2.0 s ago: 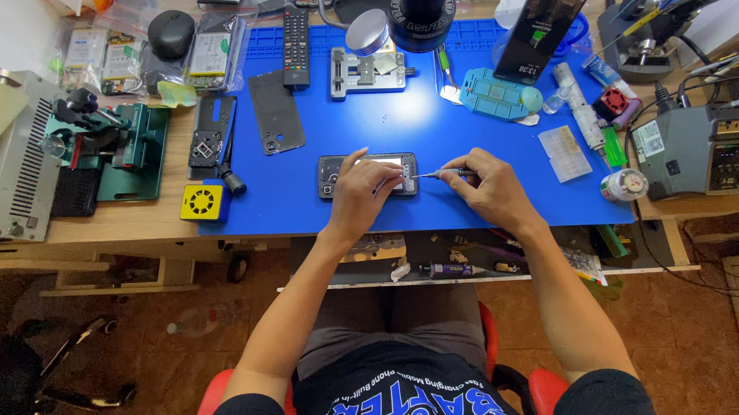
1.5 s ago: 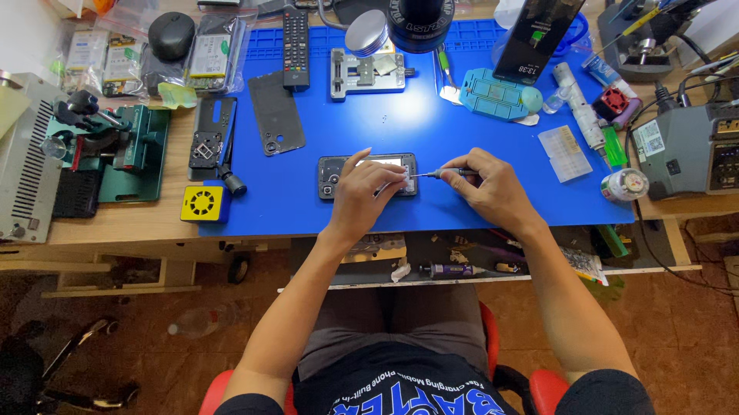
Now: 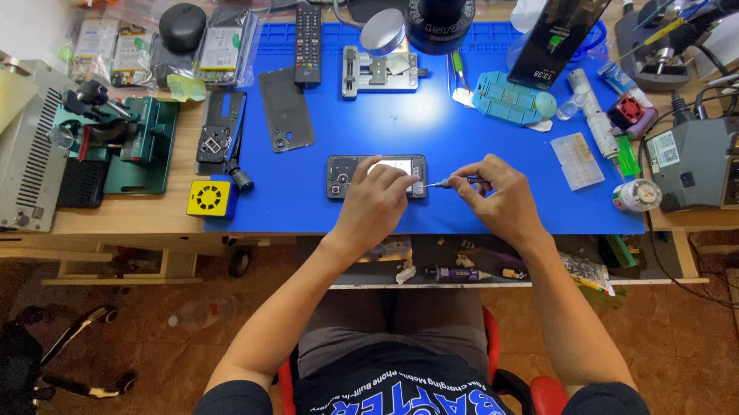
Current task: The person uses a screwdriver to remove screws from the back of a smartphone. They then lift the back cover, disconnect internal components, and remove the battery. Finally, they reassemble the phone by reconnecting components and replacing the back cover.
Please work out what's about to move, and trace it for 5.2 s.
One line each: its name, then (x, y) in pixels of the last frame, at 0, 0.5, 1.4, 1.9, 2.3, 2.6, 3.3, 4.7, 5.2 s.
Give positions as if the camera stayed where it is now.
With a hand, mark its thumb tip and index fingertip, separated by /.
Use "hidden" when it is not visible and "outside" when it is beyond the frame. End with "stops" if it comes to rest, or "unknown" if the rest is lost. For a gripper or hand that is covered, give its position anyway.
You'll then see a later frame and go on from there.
small precision screwdriver: (460, 182) (449, 188) (425, 183) (417, 176) (418, 177) (426, 180) (452, 176) (424, 183) (430, 184)
left hand: (404, 187)/(415, 177) (396, 201)/(410, 193) (396, 207)/(410, 195) (394, 206)/(409, 195) (396, 205)/(410, 194) (408, 202)/(412, 190) (411, 195)/(410, 192) (410, 199)/(404, 197) (410, 198)/(405, 197)
right hand: (449, 179)/(455, 176) (439, 189)/(444, 185) (417, 200)/(429, 177) (421, 182)/(423, 167) (420, 182)/(423, 162) (425, 184)/(434, 167) (444, 179)/(448, 173) (413, 178)/(443, 185) (430, 182)/(445, 187)

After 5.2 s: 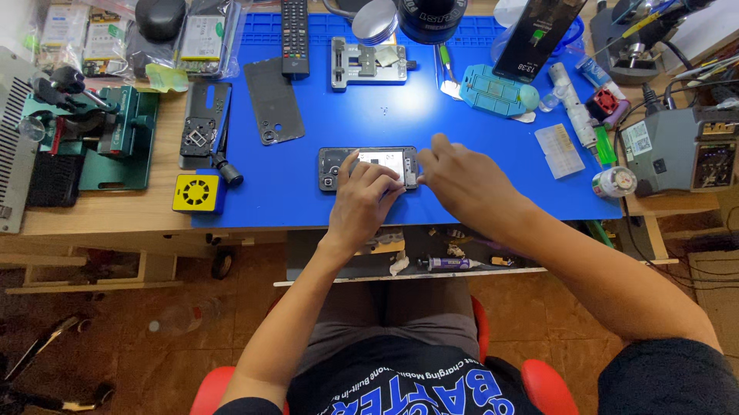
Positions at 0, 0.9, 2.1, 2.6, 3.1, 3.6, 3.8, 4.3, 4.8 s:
small precision screwdriver: (424, 172) (425, 176) (418, 170) (427, 170) (439, 166) (448, 161) (448, 157) (463, 133) (462, 138)
left hand: (403, 187)/(397, 186) (404, 187)/(398, 184) (402, 188)/(397, 186) (402, 188)/(398, 186) (401, 186)/(398, 182) (405, 179)/(399, 175) (410, 166)/(411, 162) (393, 117)/(384, 108) (382, 115)/(383, 101)
right hand: (424, 170)/(438, 174) (418, 189)/(426, 168) (417, 175)/(423, 154) (426, 178)/(422, 158) (436, 177)/(428, 158) (440, 164)/(440, 156) (438, 159)/(438, 150) (459, 127)/(458, 129) (454, 133)/(455, 132)

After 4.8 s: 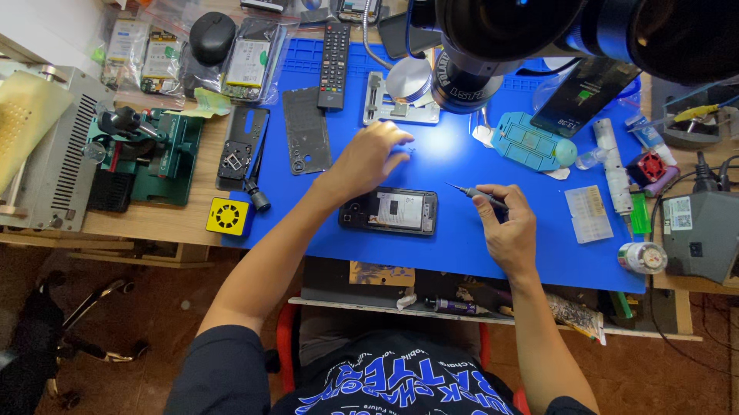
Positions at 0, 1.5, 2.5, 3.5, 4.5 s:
small precision screwdriver: (483, 198) (465, 189) (427, 187) (426, 185) (460, 183)
left hand: (408, 157)/(411, 143) (387, 237)/(366, 178) (408, 213)/(403, 190) (419, 196)/(417, 188) (423, 193)/(420, 188)
right hand: (475, 193)/(477, 190) (450, 193)/(456, 186) (423, 189)/(436, 183) (421, 188)/(427, 161) (452, 188)/(458, 183)

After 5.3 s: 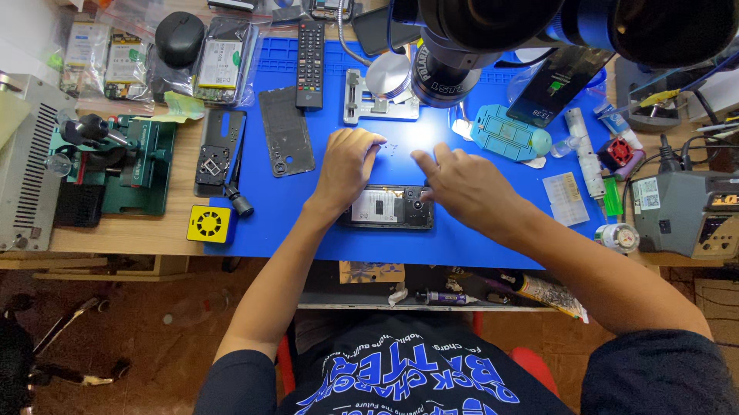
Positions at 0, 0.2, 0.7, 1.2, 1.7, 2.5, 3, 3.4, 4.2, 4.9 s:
small precision screwdriver: (430, 184) (428, 185) (431, 181) (437, 173) (460, 181) (440, 185) (443, 185) (439, 177) (433, 190) (418, 197)
left hand: (378, 148)/(382, 143) (377, 155)/(378, 149) (396, 178)/(398, 173) (410, 186)/(409, 180) (390, 156)/(392, 152) (386, 182)/(393, 176) (390, 182)/(396, 175) (412, 193)/(411, 178) (385, 161)/(392, 149) (385, 190)/(391, 180)
right hand: (423, 196)/(422, 155) (426, 193)/(419, 168) (427, 182)/(430, 157) (434, 172)/(437, 165) (450, 181)/(454, 178) (434, 190)/(440, 175) (441, 195)/(428, 172) (441, 177)/(441, 166) (427, 192)/(434, 186) (415, 207)/(415, 178)

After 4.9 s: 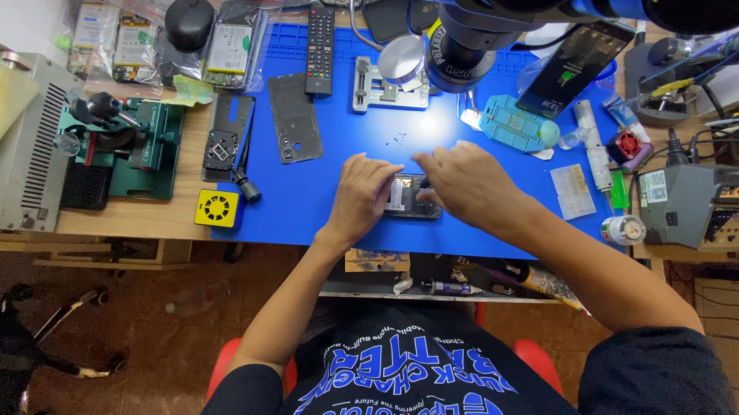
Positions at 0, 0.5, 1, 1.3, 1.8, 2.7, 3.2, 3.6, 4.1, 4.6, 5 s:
small precision screwdriver: (427, 184) (426, 177) (437, 173) (444, 176) (444, 178) (422, 180) (431, 176) (437, 175) (461, 175) (446, 179) (439, 182)
left hand: (394, 178)/(400, 168) (392, 177)/(401, 167) (402, 186)/(409, 171) (415, 187)/(413, 182) (404, 181)/(409, 176) (399, 186)/(411, 178) (399, 190)/(410, 181) (400, 189)/(410, 181) (399, 156)/(391, 157) (391, 146)/(392, 139) (385, 159)/(392, 145)
right hand: (424, 195)/(425, 166) (425, 177)/(428, 162) (430, 175)/(441, 166) (441, 176)/(446, 168) (439, 182)/(445, 176) (428, 189)/(430, 181) (429, 182)/(442, 177) (432, 179)/(443, 173) (451, 177)/(459, 169) (442, 182)/(459, 180) (438, 179)/(454, 186)

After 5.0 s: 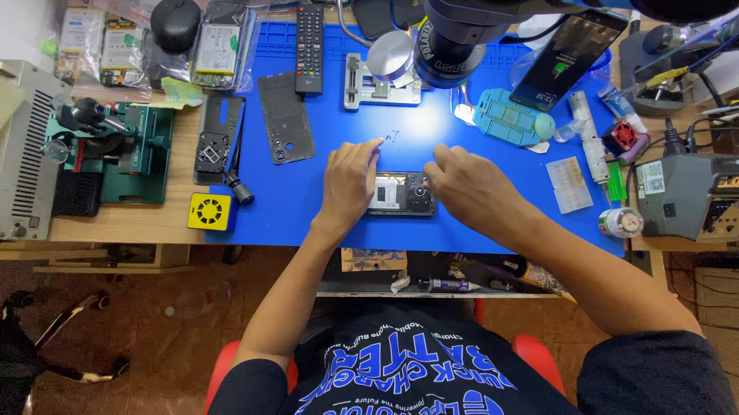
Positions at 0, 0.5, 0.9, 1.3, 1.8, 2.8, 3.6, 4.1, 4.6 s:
small precision screwdriver: (431, 178) (429, 182) (433, 174) (440, 166) (456, 169) (433, 175) (448, 175) (470, 175) (476, 179)
left hand: (376, 157)/(382, 142) (387, 149)/(399, 133) (388, 166)/(398, 153) (413, 189)/(412, 173) (422, 177)/(416, 174) (393, 170)/(396, 165) (394, 184)/(399, 175) (404, 185)/(407, 172) (401, 185)/(407, 174)
right hand: (429, 175)/(446, 182) (423, 189)/(426, 163) (432, 175)/(432, 160) (440, 163)/(444, 157) (457, 165)/(457, 161) (439, 177)/(441, 177) (444, 181)/(450, 169) (460, 177)/(464, 172) (467, 175)/(471, 177)

